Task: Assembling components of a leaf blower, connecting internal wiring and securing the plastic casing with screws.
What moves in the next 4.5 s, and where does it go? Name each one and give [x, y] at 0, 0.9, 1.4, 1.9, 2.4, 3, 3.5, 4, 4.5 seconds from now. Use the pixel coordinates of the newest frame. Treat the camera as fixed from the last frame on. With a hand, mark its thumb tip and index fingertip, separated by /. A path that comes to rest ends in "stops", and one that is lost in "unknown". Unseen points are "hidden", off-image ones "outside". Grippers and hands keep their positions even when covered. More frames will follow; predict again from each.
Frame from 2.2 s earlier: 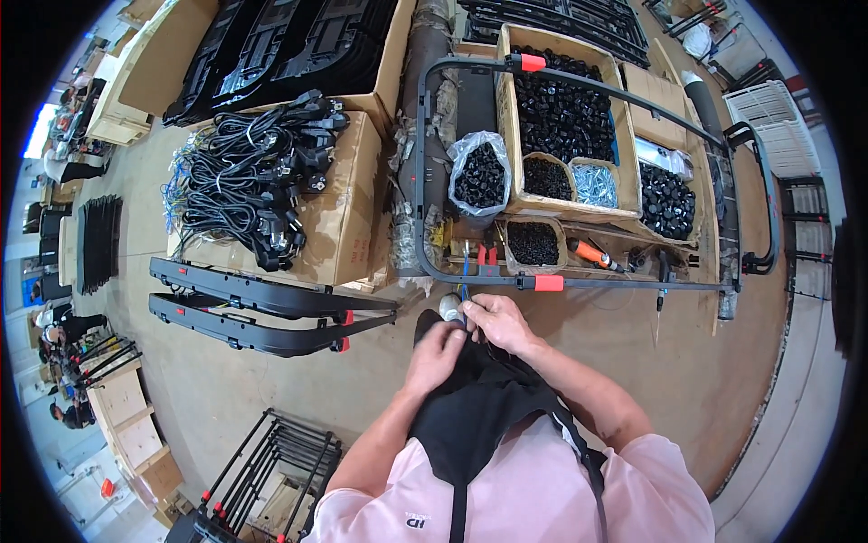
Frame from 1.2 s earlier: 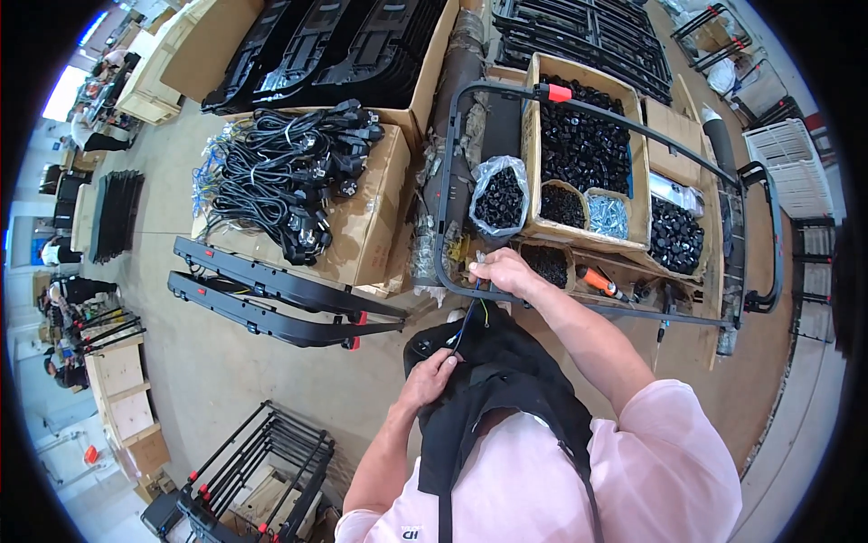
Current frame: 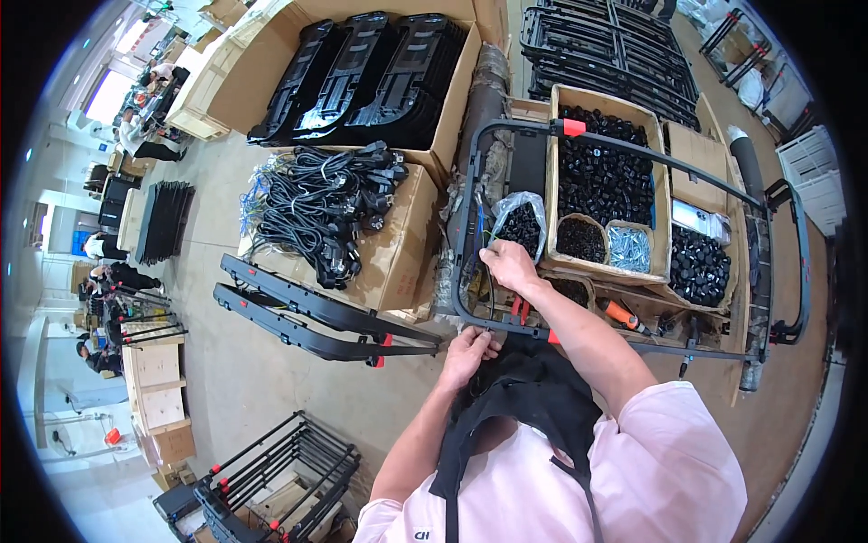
small black cord clip: hidden hidden [538, 213] [511, 273] [509, 306] [505, 337] [496, 334] [495, 331] [475, 333]
right hand: [481, 257]/[487, 265] [536, 238]/[539, 228] [544, 222]/[544, 218] [518, 280]/[514, 275] [522, 404]/[519, 399] [509, 333]/[508, 335] [499, 332]/[493, 332] [499, 332]/[490, 333] [483, 339]/[475, 328]

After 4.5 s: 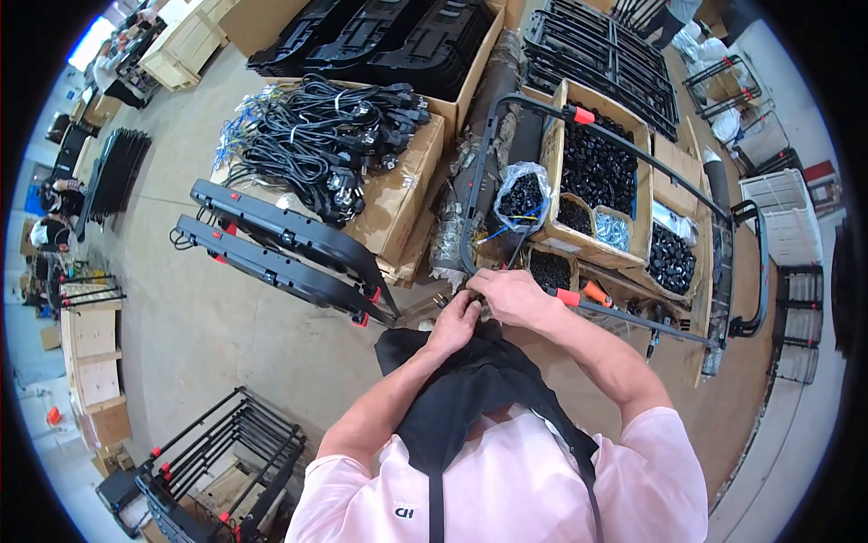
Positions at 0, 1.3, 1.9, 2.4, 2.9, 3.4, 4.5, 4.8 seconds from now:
black power cord with blue and yellow leads: [507, 267] [495, 271] [496, 275] [497, 278] [500, 286] [493, 294] [474, 281] [482, 275]
red-handled pliers: [509, 271] [509, 271] [509, 271] [509, 271] [509, 271] [511, 278] [495, 325] [503, 333]
right hand: [487, 297]/[478, 285] [490, 296]/[484, 289] [493, 296]/[486, 291] [489, 298]/[489, 293] [487, 324]/[494, 311] [506, 288]/[515, 286] [499, 360]/[509, 318] [497, 364]/[514, 320]

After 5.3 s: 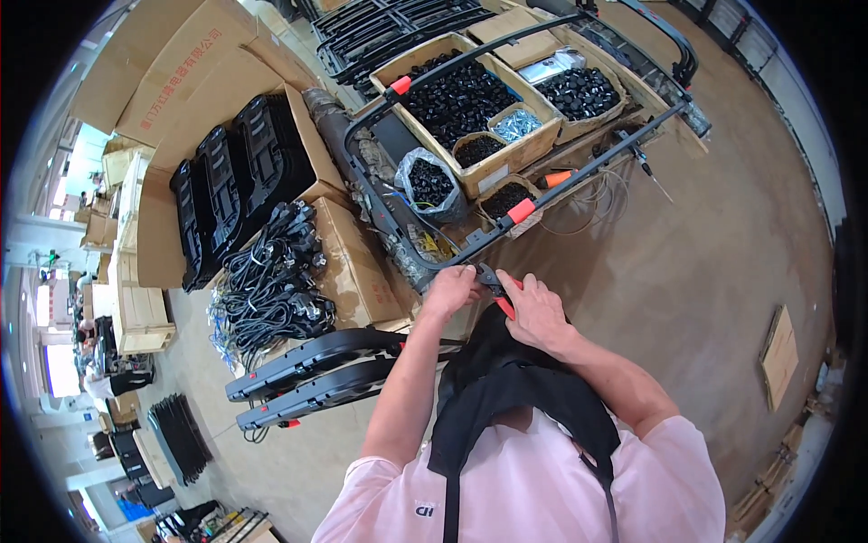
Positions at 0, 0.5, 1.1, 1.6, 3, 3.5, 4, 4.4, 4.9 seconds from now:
black power cord with blue and yellow leads: [452, 255] [455, 242] [460, 258] [470, 272] [459, 279] [468, 273] [474, 267] [465, 275] [480, 277]
red-handled pliers: [499, 291] [489, 288] [487, 283] [495, 283] [506, 266] [519, 259] [509, 243] [481, 255] [484, 244]
left hand: [471, 261]/[478, 274] [461, 228]/[452, 238] [459, 226]/[452, 239] [455, 226]/[449, 240] [441, 237]/[436, 255] [447, 235]/[443, 253] [452, 233]/[447, 249] [451, 222]/[443, 229] [210, 256]/[196, 252]
right hand: [516, 316]/[507, 271] [500, 305]/[486, 272] [498, 309]/[485, 271] [504, 309]/[491, 270] [516, 307]/[499, 293] [527, 293]/[507, 281] [503, 267]/[510, 272] [506, 273]/[508, 277] [538, 268]/[538, 271]

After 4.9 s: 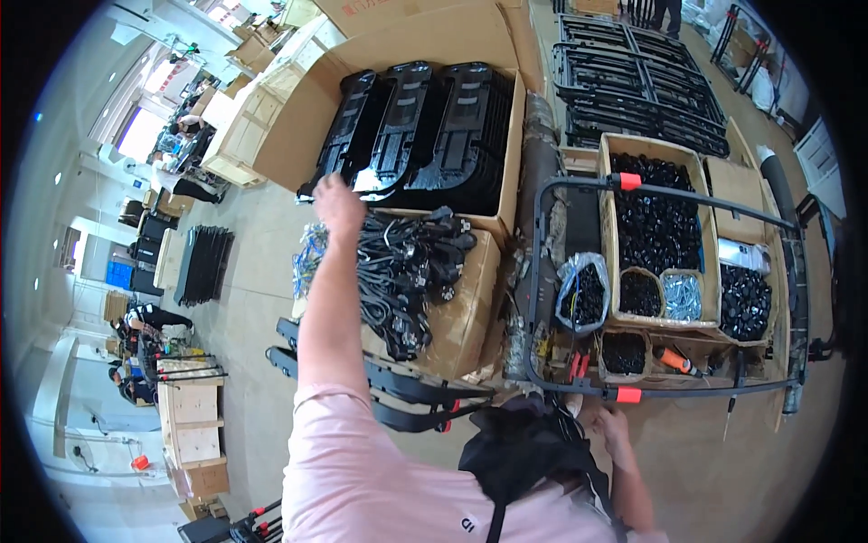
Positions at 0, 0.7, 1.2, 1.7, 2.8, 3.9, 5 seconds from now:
black vented plastic cover: [345, 129] [360, 96] [559, 269] [558, 286] [555, 272] stops
orange pneumatic screwdriver: [675, 360] [675, 360] [675, 360] [675, 360] [675, 360] [690, 369] [750, 396]
handful of small black screws: hidden hidden hidden hidden hidden [612, 358] [641, 340]
left hand: [344, 192]/[332, 176] [331, 156]/[332, 158] [534, 353]/[516, 342] [530, 371]/[514, 351] [599, 369]/[618, 368] [624, 350]/[619, 359] [651, 325]/[654, 329]
right hand: [598, 408]/[596, 408] [724, 319]/[725, 308] [577, 283]/[569, 280] [568, 309]/[564, 307] [677, 427]/[671, 424] [680, 361]/[676, 361] [721, 392]/[743, 366]

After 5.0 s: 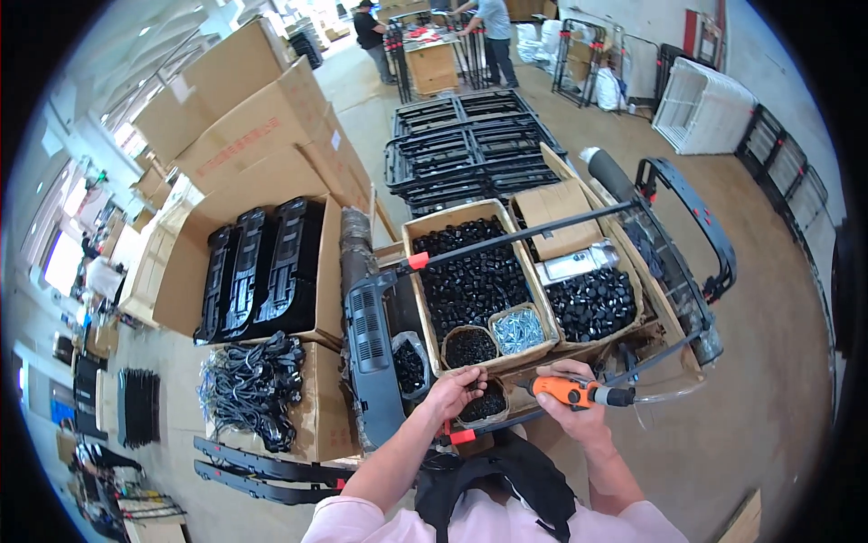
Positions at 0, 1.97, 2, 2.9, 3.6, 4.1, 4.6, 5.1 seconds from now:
orange pneumatic screwdriver: [567, 391] [338, 343] [337, 343] [344, 346] [453, 396] [475, 422] [450, 444] [437, 451]
handful of small black screws: [473, 386] [409, 382] [408, 381] [409, 385] [439, 424] [459, 444] [440, 480] [442, 475]
left hand: [476, 370]/[483, 372] [394, 371]/[408, 368] [394, 371]/[408, 368] [400, 370]/[406, 365] [420, 406]/[435, 404] [441, 427]/[455, 422] [432, 459]/[439, 463] [431, 453]/[442, 457]
right hand: [540, 400]/[556, 367] [345, 356]/[345, 332] [345, 357]/[344, 332] [352, 359]/[346, 333] [452, 407]/[449, 373] [473, 432]/[465, 400] [453, 451]/[444, 425] [441, 457]/[433, 439]

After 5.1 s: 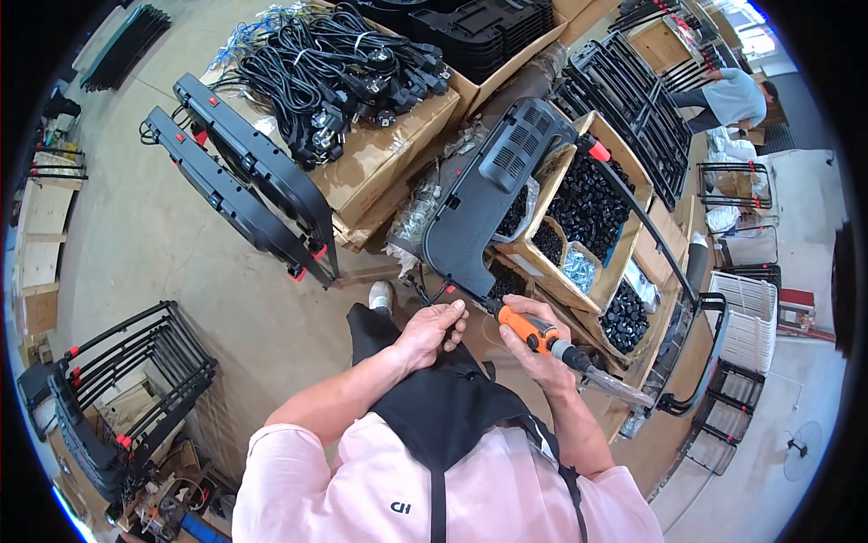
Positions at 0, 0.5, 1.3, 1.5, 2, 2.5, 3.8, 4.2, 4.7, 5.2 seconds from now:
orange pneumatic screwdriver: [533, 333] [536, 340] [516, 324] [503, 312] [493, 305] [519, 301] [550, 277] [548, 273] [531, 256] [498, 234]
handful of small black screws: [449, 334] [456, 323] [453, 312] [447, 314] [445, 322] [428, 301] [453, 270] [451, 268] [451, 263] [447, 284]
left hand: [459, 304]/[465, 317] [460, 292]/[471, 301] [451, 279]/[466, 291] [445, 284]/[459, 296] [452, 298]/[463, 304] [433, 276]/[444, 273] [457, 238]/[463, 253] [457, 235]/[466, 245] [448, 229]/[467, 241] [455, 256]/[470, 268]
right hand: [504, 331]/[514, 308] [506, 342]/[521, 308] [489, 326]/[503, 291] [478, 314]/[488, 281] [466, 305]/[473, 280] [487, 301]/[500, 267] [518, 277]/[540, 242] [515, 273]/[537, 237] [498, 258]/[517, 223] [467, 236]/[484, 203]

